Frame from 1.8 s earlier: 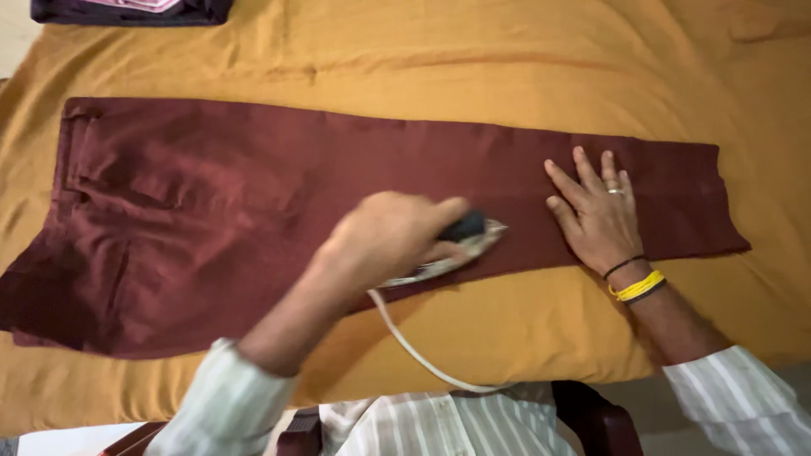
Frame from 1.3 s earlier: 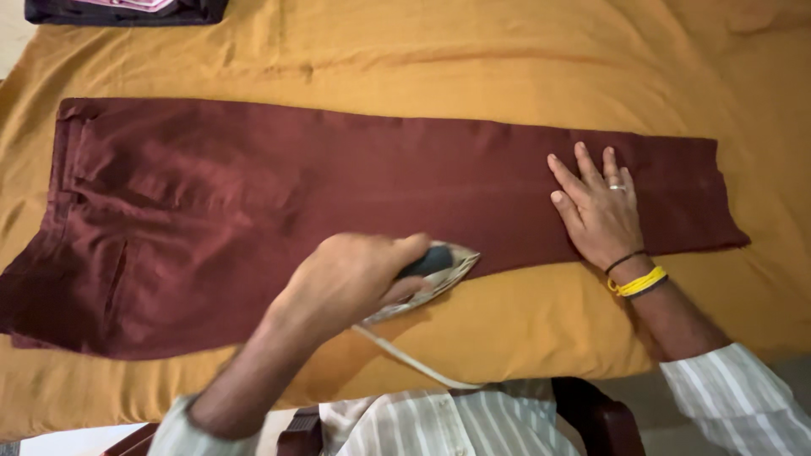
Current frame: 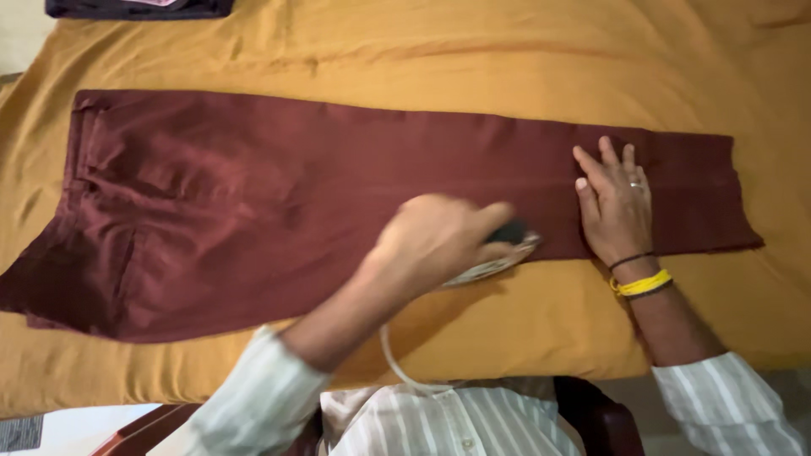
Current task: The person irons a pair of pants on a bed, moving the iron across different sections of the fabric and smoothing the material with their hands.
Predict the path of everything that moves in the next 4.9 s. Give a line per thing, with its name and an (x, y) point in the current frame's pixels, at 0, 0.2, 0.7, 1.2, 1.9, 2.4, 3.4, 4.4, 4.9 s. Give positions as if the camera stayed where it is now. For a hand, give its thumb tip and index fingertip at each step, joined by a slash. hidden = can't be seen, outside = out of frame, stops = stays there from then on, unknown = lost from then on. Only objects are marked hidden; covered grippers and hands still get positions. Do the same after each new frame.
black and silver clothes iron: (471, 253) (519, 235) (355, 289) (556, 221) (550, 230) (568, 220) (655, 208) (701, 193) (674, 212)
left hand: (514, 253)/(485, 224) (573, 235)/(539, 209) (378, 292)/(343, 273) (606, 228)/(573, 200) (599, 222)/(559, 208) (626, 216)/(588, 198) (729, 216)/(690, 196) (779, 203)/(739, 183) (756, 224)/(717, 205)
right hand: (577, 182)/(575, 151) (587, 177)/(588, 147) (592, 185)/(591, 152) (645, 170)/(644, 144) (705, 199)/(746, 193) (719, 184)/(744, 195) (750, 179)/(760, 194) outside outside

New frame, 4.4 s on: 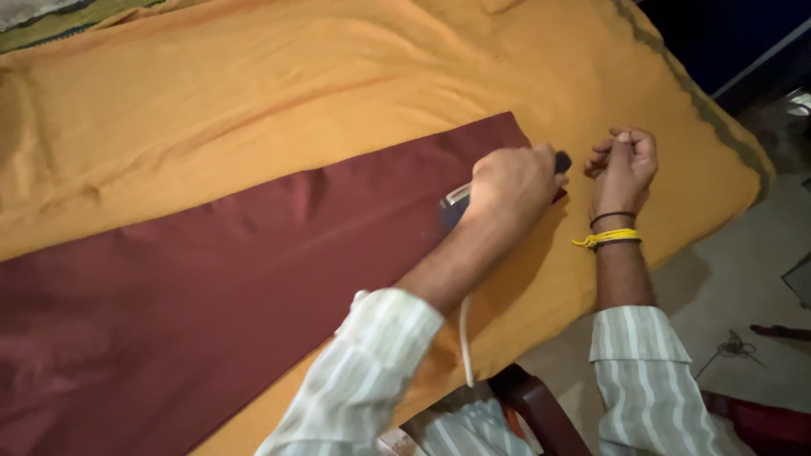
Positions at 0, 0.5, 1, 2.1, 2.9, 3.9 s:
black and silver clothes iron: (509, 193) (489, 224) (531, 189) (540, 192) (500, 217) (450, 238)
left hand: (567, 183)/(534, 175) (551, 214)/(519, 205) (588, 181)/(556, 162) (602, 185)/(569, 176) (561, 206)/(524, 205) (507, 221)/(469, 223)
right hand: (622, 135)/(615, 134) (624, 132)/(619, 130) (632, 130)/(626, 127) (648, 125)/(641, 124) (666, 126)/(649, 122) (537, 169)/(543, 160)

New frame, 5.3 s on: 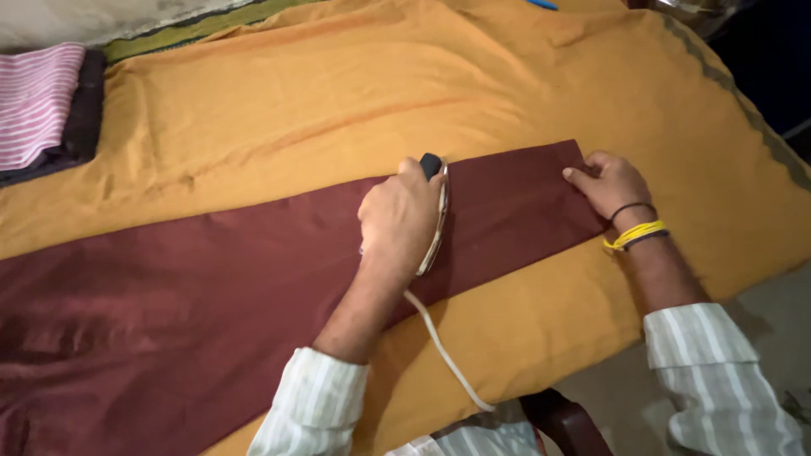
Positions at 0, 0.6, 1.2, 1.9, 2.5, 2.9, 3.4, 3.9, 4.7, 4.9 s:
black and silver clothes iron: (417, 218) (424, 213) (428, 213) (485, 209) (484, 210) (474, 238) (455, 259) (410, 196) (388, 212) (422, 266)
left hand: (446, 178)/(410, 189) (449, 169)/(413, 182) (458, 178)/(425, 187) (521, 180)/(508, 141) (426, 227)/(417, 192) (417, 224)/(398, 186) (334, 207)/(317, 175) (320, 205)/(309, 168) (277, 203)/(267, 165) (314, 212)/(315, 183)
right hand: (567, 172)/(588, 168) (586, 193)/(586, 184) (522, 173)/(524, 159) (581, 177)/(581, 159) (474, 219)/(500, 162) (490, 243)/(495, 198) (486, 255)/(479, 207) (421, 196)/(419, 155) (400, 211)/(399, 167) (443, 267)/(428, 221)

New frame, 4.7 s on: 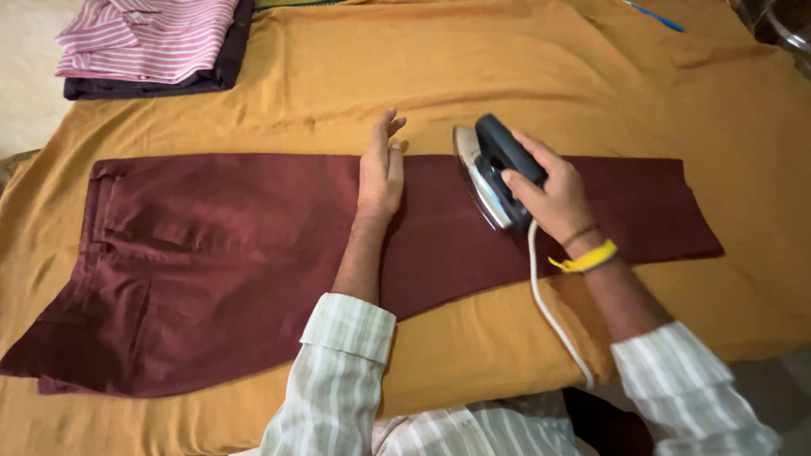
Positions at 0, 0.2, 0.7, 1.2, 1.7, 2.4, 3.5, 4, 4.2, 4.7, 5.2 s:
black and silver clothes iron: (497, 172) (524, 225) (570, 205) (621, 194) (657, 190) (690, 207) (699, 200) (645, 189) (623, 192) (582, 179) (528, 214)
left hand: (390, 146)/(390, 109) (420, 162)/(428, 135) (504, 208)/(482, 159) (553, 192)/(555, 151) (606, 206)/(606, 164) (624, 209)/(617, 163) (587, 223)/(579, 171) (482, 246)/(458, 180) (469, 237)/(445, 176) (434, 203)/(406, 160) (417, 199)/(402, 160)
right hand: (510, 172)/(517, 132) (546, 229)/(540, 184) (580, 209)/(592, 168) (636, 201)/(654, 162) (673, 193)/(694, 158) (703, 211)/(722, 175) (717, 206)/(737, 172) (662, 192)/(675, 156) (646, 188)/(659, 153) (598, 180)/(610, 145) (547, 222)/(548, 180)

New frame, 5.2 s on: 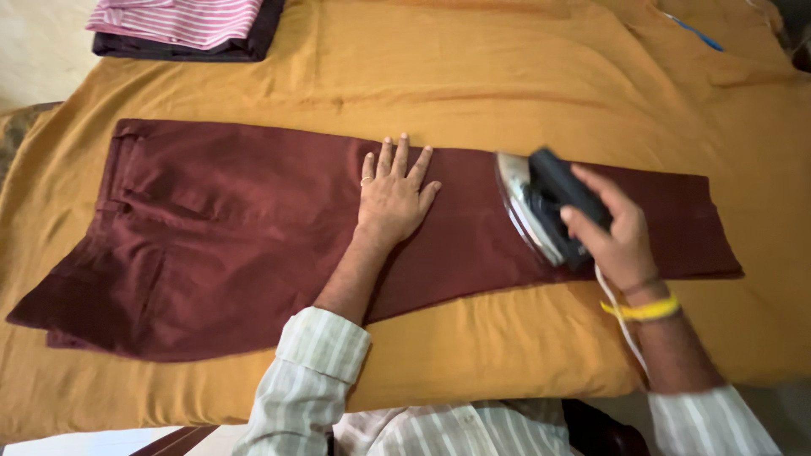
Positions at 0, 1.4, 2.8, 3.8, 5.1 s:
black and silver clothes iron: (547, 208) (474, 171) (335, 159) (285, 176) (285, 185)
left hand: (437, 185)/(426, 145) (350, 171)/(333, 138) (268, 177)/(245, 151) (189, 154)/(169, 136) (185, 152)/(150, 133)
right hand: (566, 217)/(571, 175) (487, 176)/(496, 148) (354, 156)/(348, 125) (304, 173)/(290, 144) (302, 178)/(289, 146)

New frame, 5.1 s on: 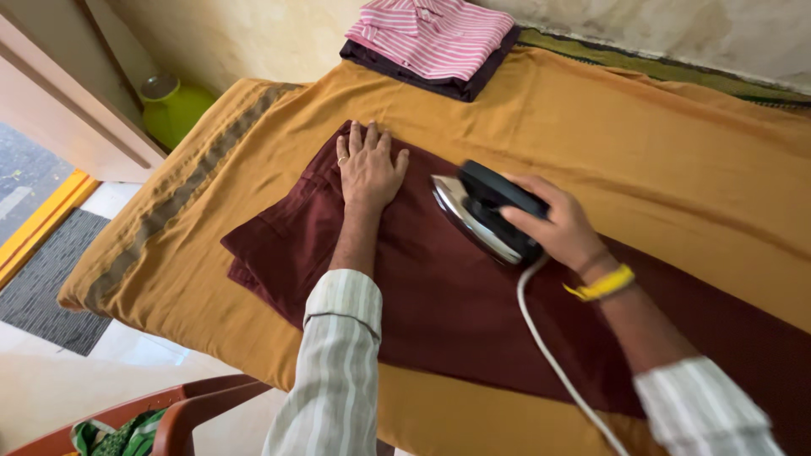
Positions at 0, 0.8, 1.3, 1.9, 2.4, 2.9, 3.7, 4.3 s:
black and silver clothes iron: (488, 213) (534, 246) (537, 236) (583, 263) (616, 248) (653, 275) (559, 310) (488, 311)
left hand: (405, 152)/(385, 128) (414, 159)/(387, 123) (482, 191)/(471, 162) (501, 195)/(478, 165) (540, 235)/(543, 202) (536, 235)/(541, 203) (490, 207)/(477, 172) (502, 229)/(480, 175)
right hand: (507, 213)/(506, 182) (550, 250)/(555, 213) (551, 240)/(565, 206) (607, 269)/(614, 232) (638, 255)/(655, 223) (677, 285)/(705, 263) (593, 323)/(583, 283) (514, 321)/(502, 284)

